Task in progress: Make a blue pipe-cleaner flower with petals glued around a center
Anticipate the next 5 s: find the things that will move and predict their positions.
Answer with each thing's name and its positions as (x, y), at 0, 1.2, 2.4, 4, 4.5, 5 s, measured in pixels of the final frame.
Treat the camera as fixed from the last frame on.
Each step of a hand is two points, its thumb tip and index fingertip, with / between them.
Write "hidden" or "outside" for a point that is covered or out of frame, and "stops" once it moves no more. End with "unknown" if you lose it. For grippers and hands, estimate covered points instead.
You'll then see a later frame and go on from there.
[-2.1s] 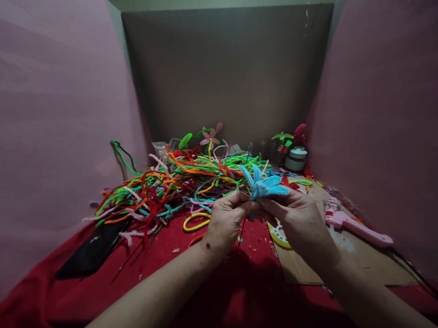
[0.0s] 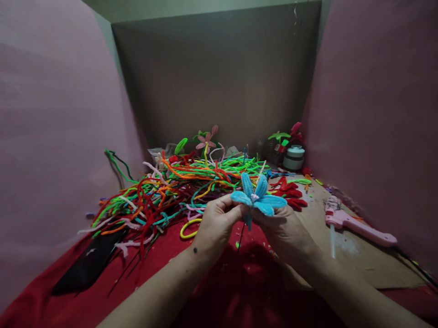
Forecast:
blue pipe-cleaner flower: (254, 200) (246, 196) (226, 185) (230, 170) (231, 178) (237, 184)
yellow tape roll: (270, 242) (270, 242) (270, 242) (283, 235) (291, 215) (270, 204)
left hand: (252, 206)/(249, 211) (251, 212)/(249, 216) (234, 192)/(237, 199) (237, 177)/(237, 181) (238, 188)/(238, 190) (246, 193)/(247, 193)
right hand: (252, 207)/(246, 203) (255, 210)/(258, 215) (237, 201)/(238, 200) (288, 251)/(270, 223) (290, 212)/(274, 200) (269, 200)/(261, 192)

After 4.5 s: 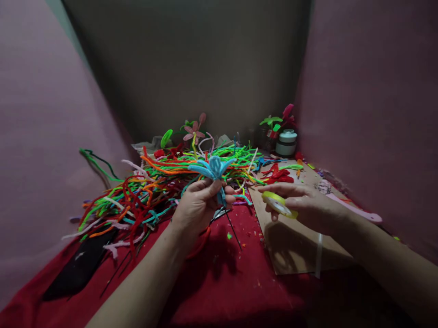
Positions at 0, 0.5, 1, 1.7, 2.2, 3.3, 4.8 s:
blue pipe-cleaner flower: (216, 171) (222, 177) (229, 181) (233, 184) (240, 188) (246, 193) (259, 180)
yellow tape roll: (279, 205) (258, 196) (257, 199) (279, 220) (277, 216) (266, 221) (266, 214)
left hand: (224, 182)/(224, 183) (231, 186)/(234, 186) (236, 191)/(238, 193) (242, 194)/(245, 196) (248, 199)/(252, 203) (254, 206)/(254, 213) (255, 201)/(257, 193)
right hand: (278, 203)/(262, 191) (257, 192)/(250, 183) (253, 208)/(248, 182) (257, 209)/(258, 213) (255, 201)/(257, 203) (250, 203)/(250, 208) (259, 189)/(254, 183)

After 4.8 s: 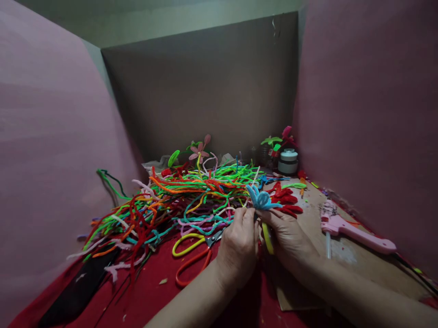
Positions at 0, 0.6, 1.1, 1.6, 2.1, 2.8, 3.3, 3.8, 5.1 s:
blue pipe-cleaner flower: (260, 200) (262, 198) (259, 200) (255, 204) (260, 203) (255, 203) (257, 210) (259, 205) (261, 202)
yellow tape roll: (268, 237) (268, 234) (268, 234) (269, 237) (272, 238) (278, 237) (278, 243) (271, 238) (272, 236)
left hand: (257, 222)/(259, 214) (253, 214)/(259, 213) (254, 213)/(253, 214) (254, 215)/(253, 223) (255, 221)/(258, 223) (255, 220)/(250, 225) (254, 227)/(254, 236) (255, 218)/(256, 232) (257, 223)/(254, 232)
right hand: (259, 210)/(255, 204) (258, 210)/(253, 204) (260, 211)/(250, 214) (259, 216)/(251, 213) (260, 213)/(254, 205) (259, 217)/(256, 216) (262, 221)/(255, 227) (260, 216)/(257, 219) (261, 215)/(256, 212)

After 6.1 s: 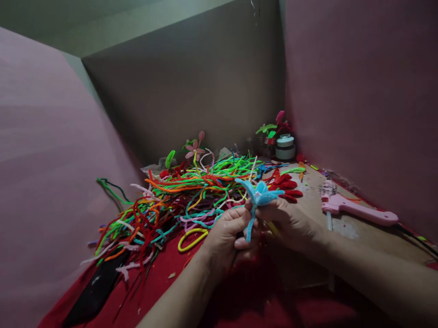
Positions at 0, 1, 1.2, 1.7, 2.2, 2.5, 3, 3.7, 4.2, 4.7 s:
blue pipe-cleaner flower: (258, 196) (255, 194) (255, 192) (257, 194) (253, 192) (255, 192) (259, 193) (263, 193) (249, 198) (249, 186)
left hand: (254, 212)/(255, 226) (250, 211)/(253, 220) (254, 209)/(253, 222) (254, 216)/(254, 223) (254, 209)/(249, 220) (252, 211)/(257, 223) (255, 212)/(256, 222) (256, 213)/(264, 224) (240, 216)/(248, 232) (238, 204)/(232, 193)
right hand: (256, 213)/(251, 210) (254, 205)/(252, 199) (255, 207)/(253, 202) (255, 207)/(250, 199) (255, 204)/(250, 199) (255, 206)/(252, 207) (255, 212)/(253, 205) (258, 208)/(253, 211) (247, 216)/(247, 226) (245, 200)/(238, 199)

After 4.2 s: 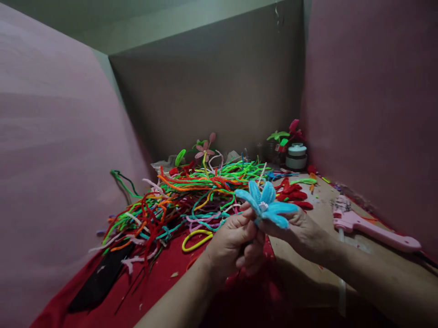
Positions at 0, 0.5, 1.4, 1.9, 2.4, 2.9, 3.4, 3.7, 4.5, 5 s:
blue pipe-cleaner flower: (264, 206) (263, 193) (260, 197) (269, 191) (266, 216) (272, 215) (261, 228) (265, 236) (270, 203) (268, 204)
left hand: (253, 224)/(259, 241) (250, 211)/(244, 199) (250, 202)/(241, 190) (261, 212)/(280, 203) (268, 178)/(262, 170) (260, 191)/(251, 212) (279, 214)/(276, 208) (288, 213)/(280, 216) (261, 215)/(270, 209) (261, 220)/(262, 212)
right hand: (261, 225)/(260, 235) (257, 208)/(250, 205) (256, 210)/(251, 214) (259, 206)/(251, 214) (265, 228)/(252, 228) (270, 226)/(256, 215) (262, 235)/(251, 244) (267, 241)/(265, 264) (266, 219)/(259, 226) (264, 219)/(271, 238)

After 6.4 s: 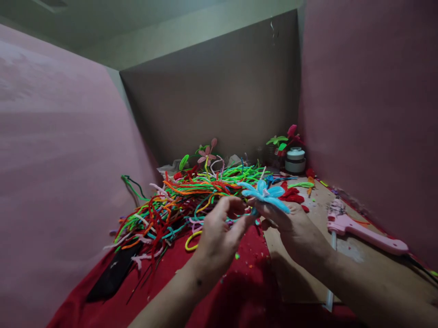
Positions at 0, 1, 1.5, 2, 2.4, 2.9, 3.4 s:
blue pipe-cleaner flower: (264, 194) (252, 192) (256, 197) (260, 198) (254, 203) stops
left hand: (250, 214)/(247, 206) (249, 205)/(250, 218) (249, 217)/(250, 221) (240, 207)/(240, 209) (258, 219)/(250, 228) (260, 223)/(254, 230) (256, 221)/(249, 223)
right hand: (258, 203)/(251, 208) (251, 204)/(246, 203) (250, 206)/(244, 202) (253, 209)/(252, 206) (253, 218)/(252, 217) (255, 213)/(249, 214) (253, 213)/(249, 215)

